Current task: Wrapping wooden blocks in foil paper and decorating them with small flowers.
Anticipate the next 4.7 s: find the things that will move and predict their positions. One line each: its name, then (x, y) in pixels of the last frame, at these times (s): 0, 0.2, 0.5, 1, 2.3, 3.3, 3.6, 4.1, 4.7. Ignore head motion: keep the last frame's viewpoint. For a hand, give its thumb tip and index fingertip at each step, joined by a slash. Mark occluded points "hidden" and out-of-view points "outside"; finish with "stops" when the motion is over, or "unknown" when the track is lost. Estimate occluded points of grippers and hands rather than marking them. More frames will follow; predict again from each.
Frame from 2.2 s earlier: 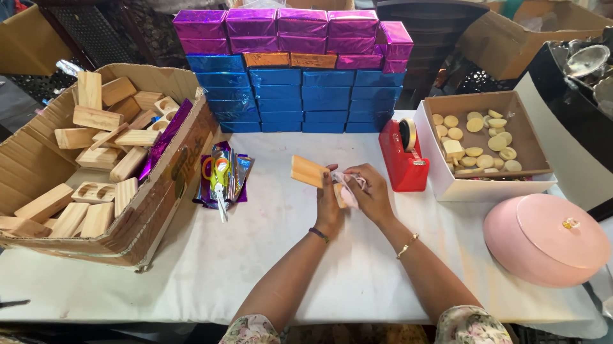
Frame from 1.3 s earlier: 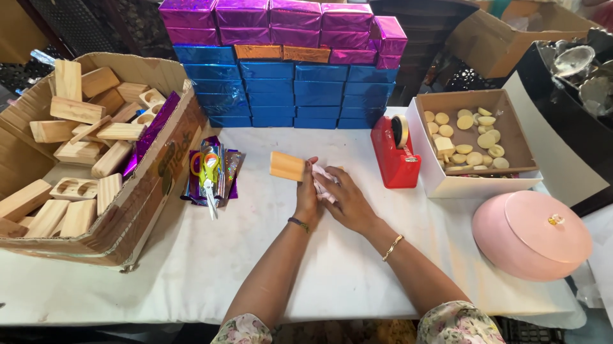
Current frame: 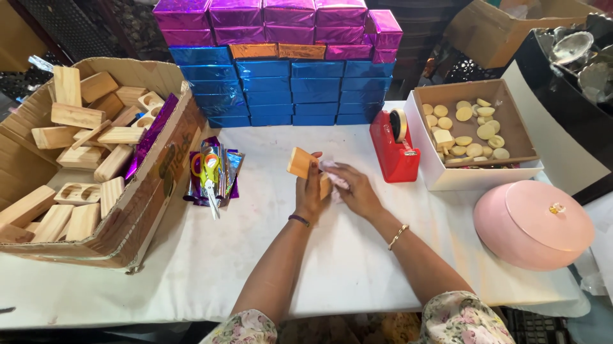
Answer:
wooden block with swivel lid: (309, 172) (299, 167) (296, 167) (301, 176) (290, 170) (307, 171) (310, 172) (308, 171) (305, 170)
small pink cloth: (333, 176) (325, 181) (321, 182) (328, 190) (332, 186) (329, 189) (342, 183) stops
left hand: (312, 162)/(322, 154) (303, 159)/(317, 153) (298, 160)/(315, 156) (309, 165)/(322, 158) (292, 160)/(314, 165) (313, 164)/(315, 154) (315, 164)/(314, 152) (312, 161)/(316, 151) (309, 159)/(319, 156)
right hand: (337, 185)/(327, 165) (326, 196)/(319, 171) (323, 198)/(317, 169) (331, 199)/(320, 178) (334, 193)/(319, 174) (328, 206)/(325, 174) (336, 202)/(332, 170) stops

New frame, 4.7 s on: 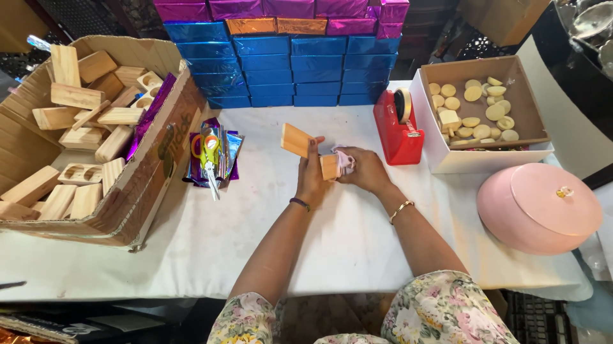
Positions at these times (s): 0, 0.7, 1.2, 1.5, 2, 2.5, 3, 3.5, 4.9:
wooden block with swivel lid: (308, 151) (301, 149) (307, 142) (329, 145) (319, 152) (317, 152) (318, 150) (322, 151) (332, 158)
small pink cloth: (344, 161) (349, 163) (331, 158) (345, 168) (340, 165) (335, 163) (334, 160) hidden hidden
left hand: (312, 140)/(323, 137) (317, 143)/(321, 135) (313, 137)/(331, 141) (334, 146)/(339, 146) (334, 148)/(327, 145) (325, 144)/(334, 152) (329, 145)/(329, 148) (332, 145)/(329, 152) (345, 156)/(330, 152)
right hand: (338, 182)/(335, 151) (346, 163)/(341, 150) (336, 169)/(330, 149) (347, 170)/(338, 152) (340, 166)/(334, 159) (341, 159)/(340, 151) (335, 163)/(330, 153) (335, 170)/(328, 162) (335, 169)/(333, 160)

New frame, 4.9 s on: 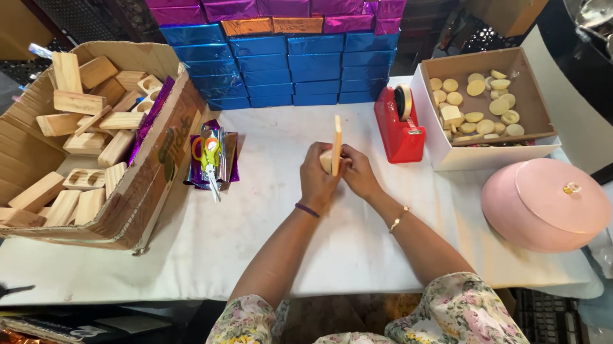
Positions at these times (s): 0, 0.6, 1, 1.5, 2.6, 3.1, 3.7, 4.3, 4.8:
wooden block with swivel lid: (332, 156) (294, 143) (300, 148) (325, 155) (300, 136) (314, 145) (315, 143) (318, 147) (352, 193)
small pink cloth: hidden (318, 172) (325, 173) hidden (322, 176) (328, 164) (334, 155) (338, 148) (366, 135)
left hand: (345, 154)/(330, 150) (299, 139)/(308, 138) (314, 145)/(308, 141) (338, 154)/(319, 140) (307, 137)/(317, 137) (314, 140)/(330, 146) (329, 142)/(328, 143) (329, 145)/(331, 142) (360, 183)/(368, 173)
right hand: (336, 166)/(334, 158) (323, 179)/(316, 169) (323, 177)/(316, 166) (327, 175)/(320, 170) (321, 179)/(317, 169) (336, 163)/(333, 152) (332, 165)/(328, 153) (340, 150)/(340, 149) (358, 141)/(363, 141)

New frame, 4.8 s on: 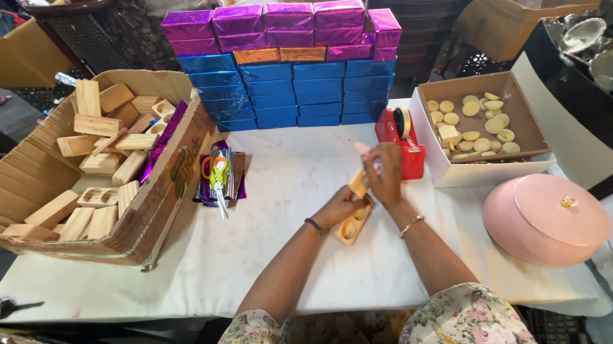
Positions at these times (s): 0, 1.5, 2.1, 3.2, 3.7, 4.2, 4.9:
wooden block with swivel lid: (355, 212) (347, 211) (350, 193) (356, 209) (323, 181) (294, 168) (292, 171)
small pink cloth: (368, 156) (381, 161) (379, 154) (391, 163) (354, 171) (327, 179) (329, 169)
left hand: (363, 202)/(371, 192) (361, 195)/(371, 185) (362, 189)/(359, 187) (354, 182)/(376, 174) (345, 170)/(339, 155) (317, 159)/(326, 156) (298, 160)/(318, 157)
right hand: (360, 161)/(365, 161) (365, 154)/(364, 155) (370, 148)/(371, 145) (375, 152)/(378, 154) (346, 167)/(349, 168) (324, 183)/(324, 171) (330, 185)/(321, 172)

